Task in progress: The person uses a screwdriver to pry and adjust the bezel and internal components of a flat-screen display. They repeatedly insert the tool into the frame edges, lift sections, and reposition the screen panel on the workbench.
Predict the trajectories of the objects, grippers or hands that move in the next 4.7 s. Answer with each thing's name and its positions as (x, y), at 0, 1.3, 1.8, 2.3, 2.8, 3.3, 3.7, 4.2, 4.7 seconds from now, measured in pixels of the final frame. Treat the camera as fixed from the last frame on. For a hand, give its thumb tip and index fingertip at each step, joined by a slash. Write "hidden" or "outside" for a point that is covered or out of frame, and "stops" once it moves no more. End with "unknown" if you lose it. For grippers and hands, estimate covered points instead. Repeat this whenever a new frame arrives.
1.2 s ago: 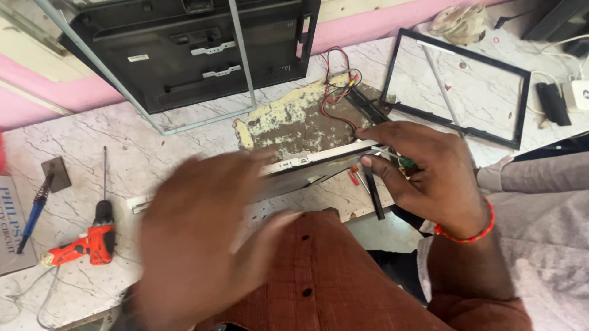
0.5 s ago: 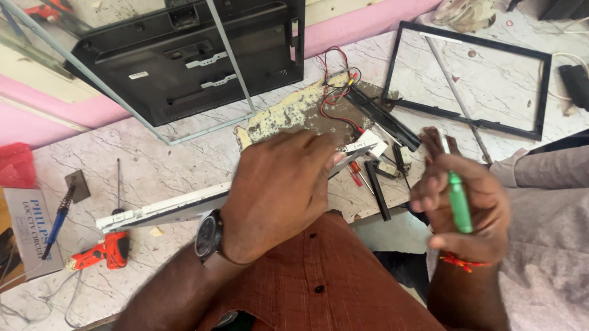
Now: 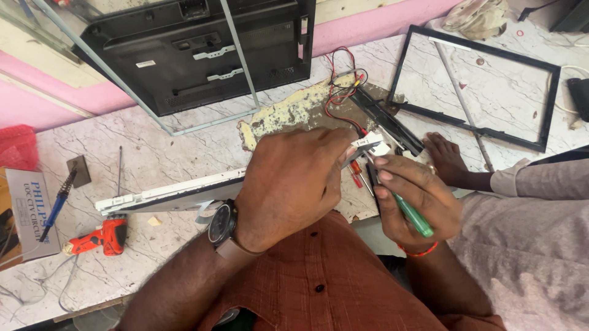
flat-screen display panel: (230, 186) (228, 190) (219, 189) (287, 172) (302, 178) (297, 179) (301, 178) (301, 178) (309, 182)
green-handled screwdriver: (402, 204) (415, 169) (408, 191) (384, 203) (371, 210) (368, 209) (362, 210) (362, 212) (372, 207)
left hand: (337, 155)/(348, 136) (332, 161)/(333, 161) (344, 156)/(340, 147) (327, 158)/(327, 150) (304, 163)/(313, 159) (300, 161)/(307, 159) (301, 158)/(308, 156) (305, 158)/(311, 155) (311, 166)/(318, 166)
right hand: (378, 185)/(387, 173) (393, 160)/(385, 155) (384, 186)/(383, 175) (368, 202)/(368, 189) (347, 202)/(357, 189) (346, 201)/(353, 187) (342, 202)/(345, 190) (340, 199)/(350, 187) (352, 199)/(353, 188)

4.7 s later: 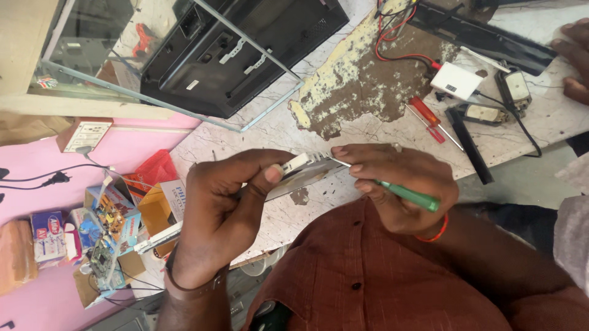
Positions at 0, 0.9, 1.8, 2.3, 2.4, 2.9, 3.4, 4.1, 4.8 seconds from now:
flat-screen display panel: (281, 186) (280, 183) (276, 185) (275, 180) (277, 178) (284, 176) (284, 173) (290, 175) (282, 184)
green-handled screwdriver: (388, 187) (389, 187) (393, 184) (390, 183) (394, 178) (390, 180) (385, 187) (397, 154) (368, 155)
left hand: (277, 169)/(291, 163) (277, 164)/(290, 163) (269, 164)/(282, 163) (259, 160)/(270, 153) (258, 161)/(269, 152) (256, 160)/(265, 152) (257, 157)/(265, 149) (264, 157)/(278, 154) (266, 166)/(275, 165)
right hand: (359, 181)/(356, 169) (367, 188)/(362, 175) (376, 185)/(365, 175) (372, 185)/(367, 171) (379, 181)/(370, 165) (371, 178)/(367, 168) (363, 177)/(361, 167) (382, 161)/(378, 157) (342, 175)/(342, 161)

